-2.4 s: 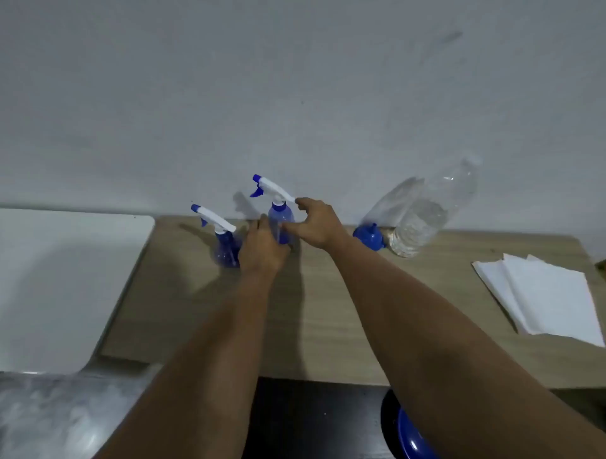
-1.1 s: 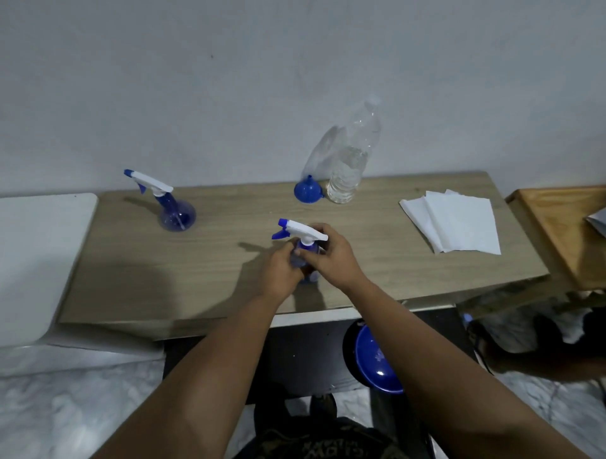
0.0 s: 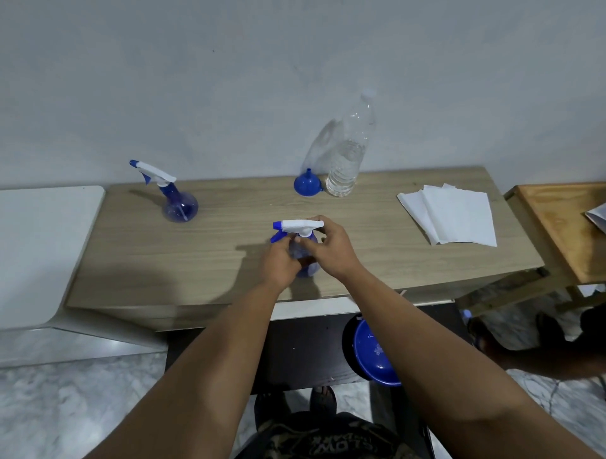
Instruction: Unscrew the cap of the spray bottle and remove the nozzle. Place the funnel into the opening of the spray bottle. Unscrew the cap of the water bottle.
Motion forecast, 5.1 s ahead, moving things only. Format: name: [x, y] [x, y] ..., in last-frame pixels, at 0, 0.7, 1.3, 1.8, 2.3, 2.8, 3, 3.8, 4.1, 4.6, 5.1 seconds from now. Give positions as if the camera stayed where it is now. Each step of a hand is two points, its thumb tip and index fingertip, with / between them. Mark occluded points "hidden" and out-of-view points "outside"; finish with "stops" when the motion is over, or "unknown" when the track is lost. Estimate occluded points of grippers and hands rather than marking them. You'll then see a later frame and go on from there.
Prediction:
light blue translucent spray bottle: [305, 256] [305, 252] [295, 227] [288, 217] [295, 223] [300, 234] [298, 229] [306, 229] stops
white spray nozzle with dark blue trigger: [297, 228] [337, 244] [339, 261] stops
blue plastic funnel: [307, 184] [307, 184] [307, 184] [299, 199] [305, 160] [299, 199] stops
clear plastic water bottle: [350, 150] [350, 150] [350, 150] [350, 150] [350, 150] [350, 150] [350, 150] [356, 152] [376, 184] [380, 200] [380, 199]
white bottle cap: [367, 97] [367, 97] [367, 97] [367, 97] [367, 97] [367, 97] [367, 97] [380, 102] [405, 127] [418, 146] [419, 144]
left hand: [311, 259]/[306, 243] [318, 261]/[305, 238] [309, 239]/[298, 218] [301, 229]/[291, 208] [307, 234]/[298, 214] [297, 238]/[295, 233] [307, 244]/[299, 230] [379, 149]/[352, 115] [404, 171]/[384, 140] [414, 193]/[381, 162] [408, 192]/[380, 162]
right hand: [301, 241]/[303, 231] [343, 251]/[346, 251] [310, 195]/[315, 180] [311, 208]/[306, 186] [292, 171]/[307, 147] [293, 222]/[310, 193] [293, 232]/[314, 178] [367, 110]/[373, 108] [390, 136]/[395, 131] [397, 155]/[408, 154] [402, 157]/[403, 148]

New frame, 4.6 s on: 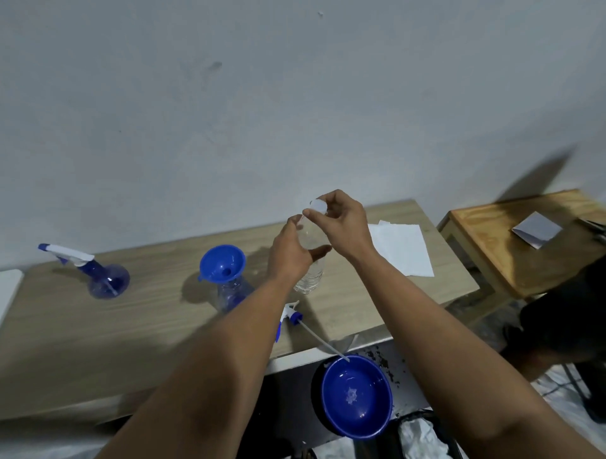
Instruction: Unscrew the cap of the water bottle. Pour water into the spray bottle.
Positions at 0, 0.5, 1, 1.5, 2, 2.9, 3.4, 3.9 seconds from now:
light blue translucent spray bottle: [233, 294] [233, 294] [233, 294] [233, 294] [233, 294] [233, 294] [223, 306] [224, 305]
clear plastic water bottle: [312, 250] [312, 249] [312, 249] [311, 248] [313, 244] [281, 251] [300, 278] [306, 278]
white bottle cap: [318, 206] [317, 204] [318, 207] [345, 213] [340, 244] [330, 294] stops
left hand: [333, 245]/[301, 217] [328, 244]/[300, 217] [326, 243]/[299, 215] [324, 244]/[296, 213] [323, 246]/[292, 213] [229, 296]/[196, 253] [233, 290]/[212, 256] [237, 288]/[215, 256]
right hand: [306, 214]/[318, 210] [311, 215]/[313, 205] [313, 216]/[306, 206] [337, 216]/[339, 211] [317, 279]/[332, 248] [257, 243]/[269, 209] [270, 285]/[267, 252] [276, 287]/[273, 253]

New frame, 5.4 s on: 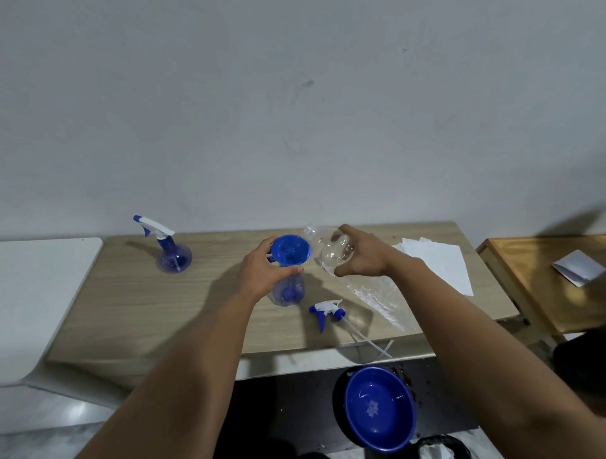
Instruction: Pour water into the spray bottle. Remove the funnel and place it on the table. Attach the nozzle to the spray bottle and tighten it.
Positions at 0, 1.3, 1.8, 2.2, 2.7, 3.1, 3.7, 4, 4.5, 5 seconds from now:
light blue translucent spray bottle: [287, 287] [289, 289] [291, 291] [289, 293] [289, 294] [288, 291] [280, 290] [278, 294] [281, 296] [282, 299]
white spray nozzle with dark blue trigger: [327, 309] [327, 309] [327, 309] [327, 309] [327, 309] [327, 309] [327, 309] [327, 309] [324, 310] [311, 227]
blue plastic funnel: [290, 251] [291, 255] [291, 255] [287, 254] [282, 254] [279, 249] [311, 245] [302, 259] [300, 265] [300, 265]
clear plastic water bottle: [362, 275] [353, 228] stops
left hand: [305, 270]/[286, 241] [298, 288]/[289, 278] [298, 288]/[288, 277] [293, 290]/[287, 283] [291, 292]/[286, 281] [294, 292]/[288, 275] [284, 294]/[280, 270] [282, 297]/[278, 272] [285, 302]/[280, 277] [283, 310]/[280, 292]
right hand: [337, 272]/[334, 242] [339, 238]/[369, 214] [322, 240]/[339, 216] [279, 268]/[284, 225] [280, 279]/[280, 238] [286, 268]/[273, 236] [303, 261]/[321, 244] [293, 274]/[309, 263] [334, 316]/[342, 305] [311, 240]/[314, 238]

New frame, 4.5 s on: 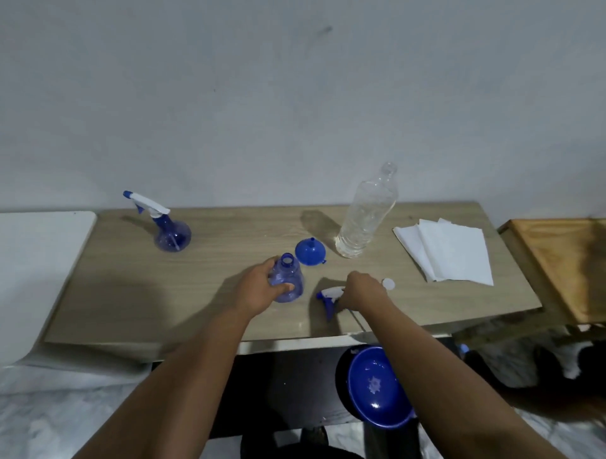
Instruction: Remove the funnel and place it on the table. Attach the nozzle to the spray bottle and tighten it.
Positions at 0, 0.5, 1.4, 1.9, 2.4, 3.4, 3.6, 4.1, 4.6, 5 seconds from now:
light blue translucent spray bottle: [286, 278] [286, 284] [285, 285] [285, 292] [286, 293] [287, 295] [287, 297] [279, 320] [305, 335] [307, 334]
white spray nozzle with dark blue trigger: [331, 296] [321, 213] [286, 208] [282, 260] [281, 264] [281, 266] [282, 268] [280, 276] [302, 280] [306, 289]
left hand: [290, 290]/[286, 262] [288, 298]/[285, 279] [289, 297]/[287, 274] [290, 296]/[287, 277] [282, 294]/[285, 278] [282, 295]/[282, 282] [287, 298]/[282, 283] [283, 330]/[284, 310] [290, 342]/[268, 298] [283, 343]/[262, 302]
right hand: [342, 304]/[351, 292] [321, 227]/[325, 224] [285, 220]/[290, 209] [289, 272]/[283, 258] [284, 279]/[287, 266] [288, 278]/[287, 270] [286, 278]/[292, 272] [275, 291]/[275, 271] [294, 289]/[287, 282] [298, 298]/[287, 286]

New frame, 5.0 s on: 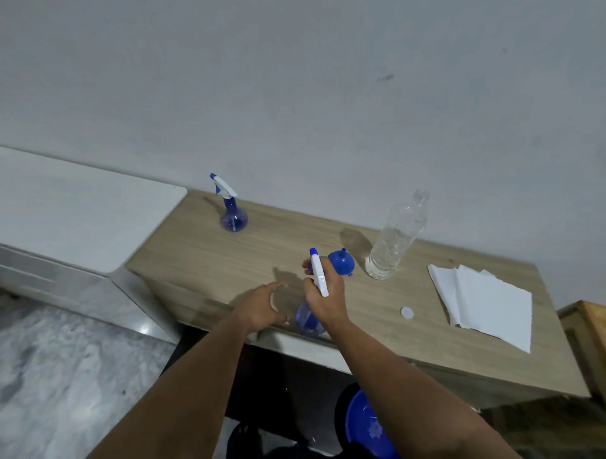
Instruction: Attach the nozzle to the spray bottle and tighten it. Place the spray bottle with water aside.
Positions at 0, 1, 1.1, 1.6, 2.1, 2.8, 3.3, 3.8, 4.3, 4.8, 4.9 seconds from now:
light blue translucent spray bottle: [311, 316] [302, 301] [301, 300] [305, 314] [301, 345] [300, 353] [301, 350] [293, 310] [274, 219] stops
white spray nozzle with dark blue trigger: [318, 272] [313, 260] [311, 259] [294, 259] [277, 278] [278, 280] [278, 278] [274, 244] [266, 168] [268, 184] [267, 184]
left hand: [290, 320]/[283, 283] [303, 304]/[305, 289] [301, 305]/[303, 290] [274, 288]/[271, 271] [235, 278]/[222, 258] [234, 279]/[220, 258] [235, 279]/[220, 259] [257, 288]/[244, 265] [270, 221]/[269, 213] [261, 227]/[260, 215] [247, 226]/[245, 218]
right hand: [312, 284]/[305, 270] [307, 270]/[300, 258] [305, 270]/[300, 261] [290, 277]/[282, 269] [272, 295]/[276, 296] [265, 295]/[274, 300] [266, 291]/[276, 294] [268, 255]/[277, 266] [262, 188]/[276, 183] [269, 206]/[275, 197] [271, 212]/[283, 203]

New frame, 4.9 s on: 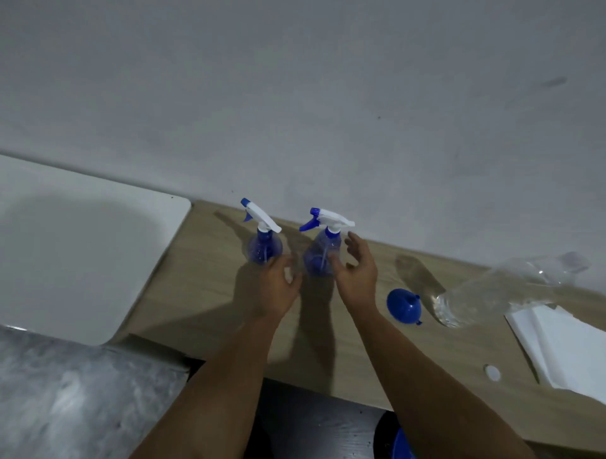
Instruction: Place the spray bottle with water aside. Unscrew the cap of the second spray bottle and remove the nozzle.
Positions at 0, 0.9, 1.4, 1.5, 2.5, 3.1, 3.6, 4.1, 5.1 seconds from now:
dark blue round spray bottle: [265, 248] [271, 274] [410, 337] [416, 346] [403, 355] [402, 359] [410, 358] [406, 360] [392, 357]
white spray nozzle with lighter blue trigger: [260, 216] [283, 243] [439, 315] [446, 329] [431, 344] [425, 347] [516, 284] [451, 374] [444, 376]
left hand: [299, 275]/[293, 261] [290, 289]/[286, 266] [438, 369]/[418, 336] [441, 373]/[429, 349] [419, 376]/[417, 359] [410, 380]/[413, 368] [432, 394]/[417, 363] [433, 395]/[416, 354] [402, 375]/[395, 335]
right hand: [332, 254]/[345, 239] [273, 259]/[280, 257] [426, 335]/[437, 327] [427, 347]/[444, 341] [425, 363]/[425, 343] [420, 367]/[428, 352] [506, 302]/[510, 302] [455, 384]/[454, 397] [418, 326]/[412, 296]

